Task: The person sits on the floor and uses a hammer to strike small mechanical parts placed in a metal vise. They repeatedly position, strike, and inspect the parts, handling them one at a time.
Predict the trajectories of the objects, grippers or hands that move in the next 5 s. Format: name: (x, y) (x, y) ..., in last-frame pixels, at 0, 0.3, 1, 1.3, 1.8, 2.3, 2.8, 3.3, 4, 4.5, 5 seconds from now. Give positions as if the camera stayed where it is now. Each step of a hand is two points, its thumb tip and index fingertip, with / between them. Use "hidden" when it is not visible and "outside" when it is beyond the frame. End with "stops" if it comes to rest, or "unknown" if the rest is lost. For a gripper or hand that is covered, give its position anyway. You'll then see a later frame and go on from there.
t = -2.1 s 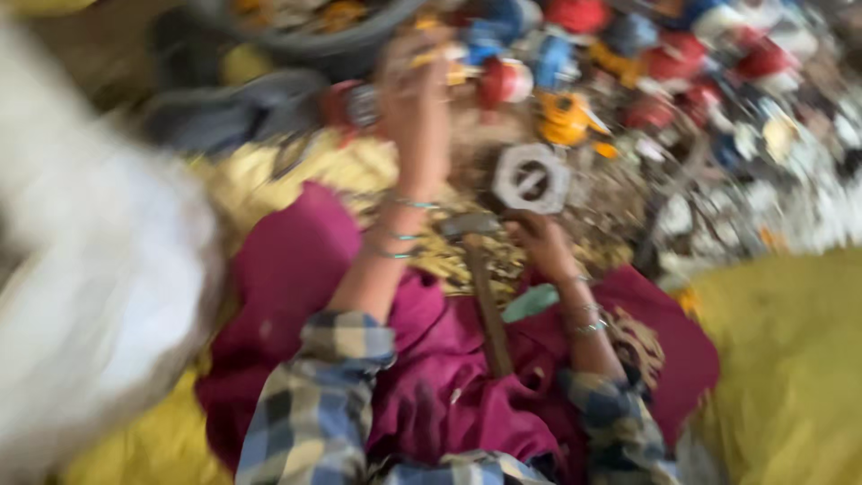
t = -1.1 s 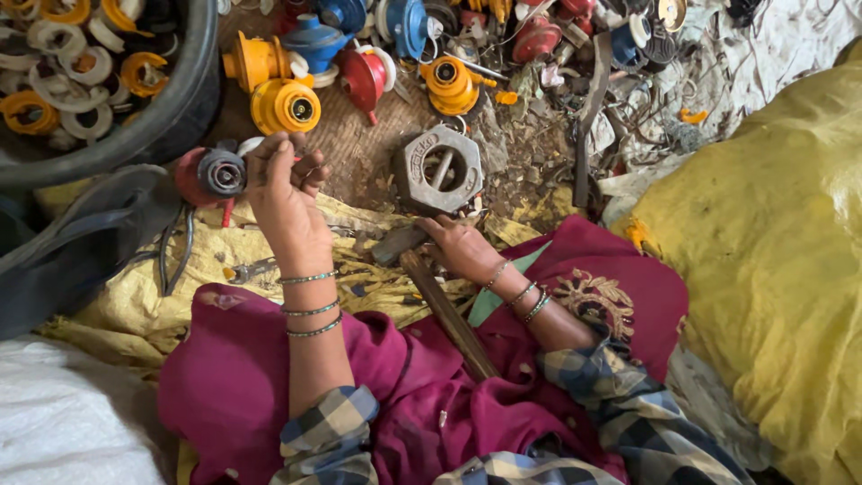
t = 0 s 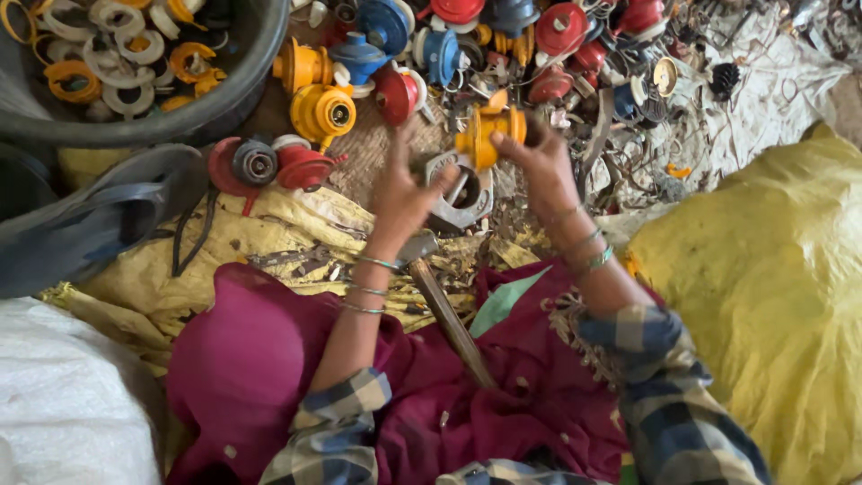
wooden-handled hammer: (435, 294) (435, 294) (442, 311) (470, 317) (486, 249) (598, 233) (713, 246) (579, 237) (558, 245) (499, 258) (637, 253)
yellow gas regulator: (493, 133) (437, 195) (429, 200) (433, 197) (437, 193) (444, 197) (441, 197) (453, 208) (446, 208) stops
left hand: (451, 162)/(417, 123) (428, 188)/(426, 179) (437, 185)/(432, 173) (435, 175)/(434, 168) (443, 179)/(437, 169) (444, 183)/(436, 173) (440, 185)/(433, 175) (445, 189)/(444, 195) (433, 171)/(442, 188) (442, 170)/(447, 185) (429, 171)/(441, 189)
right hand: (495, 138)/(508, 116) (487, 224)/(474, 206) (445, 300)/(437, 312) (474, 329)/(475, 319) (487, 264)/(508, 236) (563, 251)/(579, 236) (650, 290)/(662, 267) (566, 279)/(575, 264) (558, 281)/(559, 267) (500, 267)/(516, 241) (605, 285)/(611, 271)

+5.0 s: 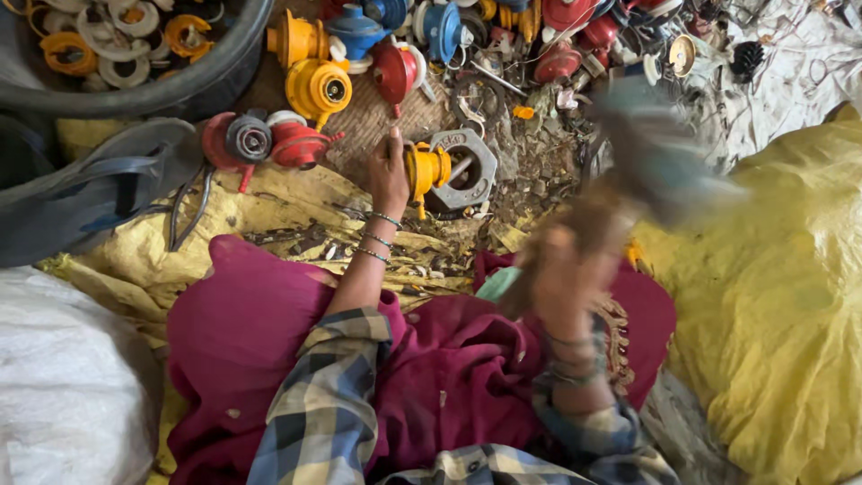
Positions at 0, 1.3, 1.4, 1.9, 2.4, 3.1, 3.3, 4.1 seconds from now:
wooden-handled hammer: (606, 209) (599, 210) (471, 224) (698, 228) (511, 222) (475, 229) (470, 227) (515, 223)
yellow gas regulator: (426, 168) (427, 175) (427, 175) (418, 173) (403, 171) (432, 174) stops
left hand: (395, 123)/(411, 144) (396, 128)/(410, 149) (412, 130)/(415, 155) (385, 125)/(399, 152) (366, 122)/(379, 148) (405, 134)/(419, 147) (407, 142)/(419, 155) (405, 136)/(417, 148)
right hand: (550, 227)/(557, 214) (528, 225)/(535, 209) (469, 226)/(483, 211) (576, 253)/(586, 233) (503, 240)/(514, 238) (465, 239)/(479, 233) (464, 242)/(470, 230) (503, 254)/(501, 246)

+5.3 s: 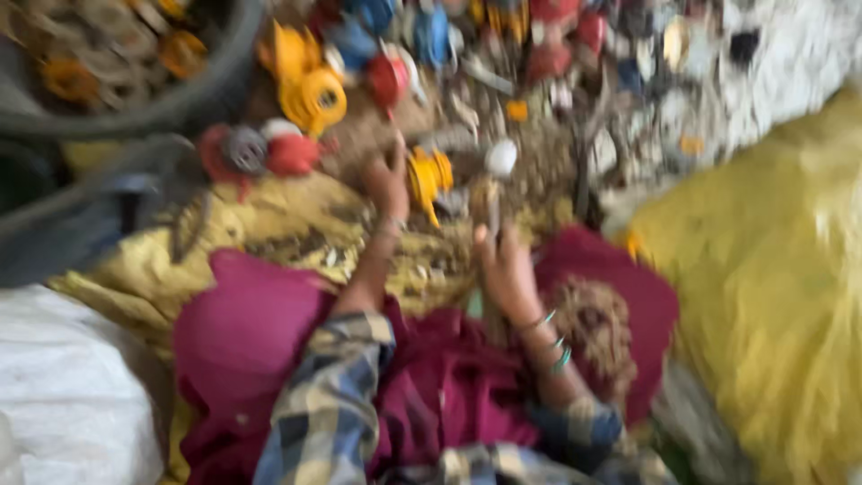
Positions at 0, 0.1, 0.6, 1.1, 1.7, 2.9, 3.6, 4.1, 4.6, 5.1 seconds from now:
wooden-handled hammer: (488, 218) (530, 212) (478, 217) (477, 241) (477, 237) (589, 211) (655, 199) (526, 211) (622, 210) (463, 205)
yellow gas regulator: (428, 176) (424, 175) (426, 173) (406, 175) (401, 163) (423, 168) (429, 170) (410, 166) (414, 163) (425, 170)
left hand: (399, 126)/(398, 156) (396, 124)/(400, 150) (401, 113)/(398, 146) (362, 146)/(384, 143) (372, 132)/(387, 142) (407, 148)/(410, 150) (412, 148)/(410, 139) (388, 140)/(393, 143) (402, 140)/(404, 145) (415, 146)/(413, 140)
right hand: (480, 235)/(485, 231) (524, 241)/(519, 228) (469, 231)/(478, 220) (473, 244)/(476, 254) (472, 243)/(476, 254) (557, 248)/(560, 225) (626, 239)/(610, 216) (521, 241)/(516, 235) (589, 248)/(588, 219) (456, 212)/(474, 192)

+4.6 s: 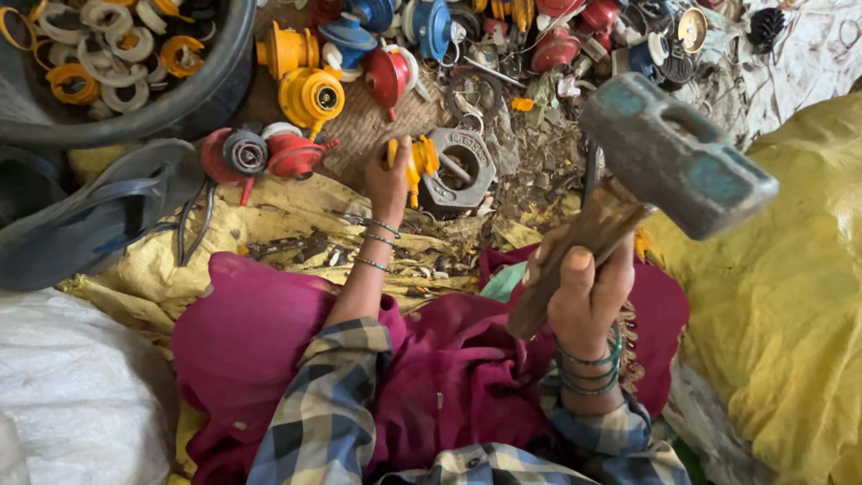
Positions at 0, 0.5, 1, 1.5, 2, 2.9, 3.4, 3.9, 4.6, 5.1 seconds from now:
wooden-handled hammer: (617, 209) (464, 203) (652, 197) (488, 246) (490, 248) (471, 228) (750, 256) (769, 235) (548, 219) (506, 255)
yellow gas regulator: (416, 160) (427, 167) (421, 164) (404, 165) (426, 184) (428, 181) (426, 184) (425, 187) (415, 186) (417, 178)
left hand: (404, 138)/(406, 143) (417, 143)/(416, 137) (401, 143)/(405, 133) (383, 135)/(390, 137) (420, 165)/(404, 161) (401, 143)/(406, 164) (396, 147)/(403, 163) (393, 153)/(405, 164) (375, 144)/(394, 161) (373, 130)/(393, 157)
right hand: (582, 247)/(583, 218) (457, 209)/(475, 189) (548, 210)/(563, 184) (486, 249)/(485, 253) (480, 245)/(479, 241) (473, 215)/(484, 212) (602, 258)/(592, 246) (638, 272)/(658, 247) (540, 237)/(538, 231) (499, 241)/(495, 254)

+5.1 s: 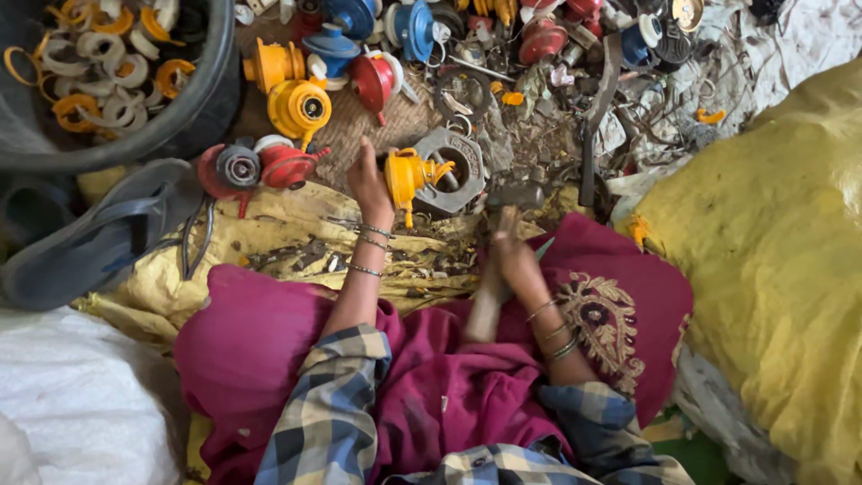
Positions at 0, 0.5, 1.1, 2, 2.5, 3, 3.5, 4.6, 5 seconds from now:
wooden-handled hammer: (501, 245) (460, 267) stops
yellow gas regulator: (409, 175) (379, 157) (392, 159) (393, 158) (397, 157) (406, 162) (422, 181) (418, 183) (397, 172)
broken orange plastic ring piece: (496, 88) (496, 88) (496, 88) (495, 86) (513, 104) hidden hidden (475, 182) (509, 165)
left hand: (362, 131)/(385, 156) (320, 135)/(337, 127) (327, 132)/(361, 144) (331, 129)/(362, 149) (339, 128)/(362, 138) (348, 120)/(382, 145) (381, 133)/(416, 151) (380, 133)/(417, 153) (343, 123)/(372, 149)
right hand: (496, 232)/(493, 245) (449, 171)/(427, 150) (405, 12)/outside (479, 78)/(473, 59) (500, 102)/(490, 86) (400, 152)/(384, 101) (441, 198)/(448, 162) (444, 191)/(444, 173) (477, 176)/(474, 159)

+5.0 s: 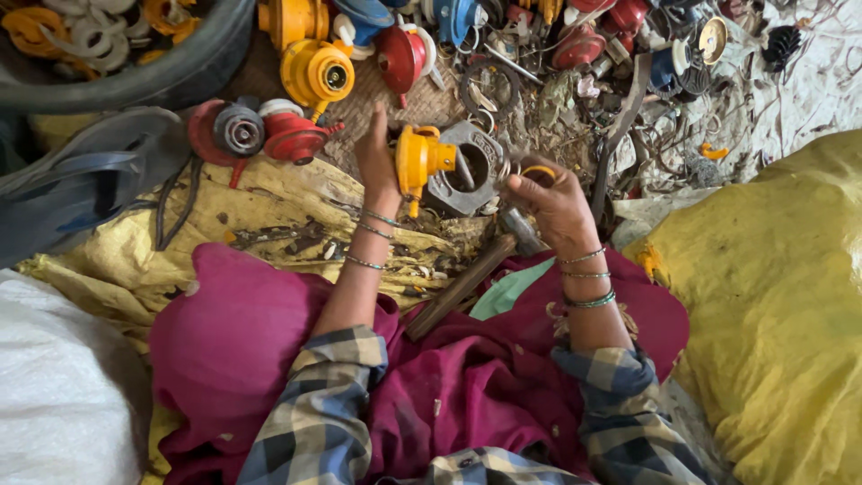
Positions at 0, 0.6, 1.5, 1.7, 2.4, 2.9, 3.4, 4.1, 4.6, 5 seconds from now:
yellow gas regulator: (422, 159) (433, 147) (467, 165) (468, 168) (472, 181) (417, 162) (397, 144) (407, 128) (399, 134) (401, 134)
left hand: (375, 98)/(398, 130) (390, 90)/(408, 130) (465, 133)/(458, 135) (501, 169)/(485, 164) (473, 161)/(466, 161) (385, 105)/(399, 131) (360, 104)/(388, 103) (352, 93)/(376, 82) (346, 103)/(372, 96) (346, 103)/(370, 94)
right hand: (513, 180)/(509, 161) outside (575, 135)/(628, 88) (588, 162)/(628, 123) (599, 168)/(647, 129) (474, 214)/(477, 192) (475, 223)/(484, 223) (482, 223)/(491, 206) stops

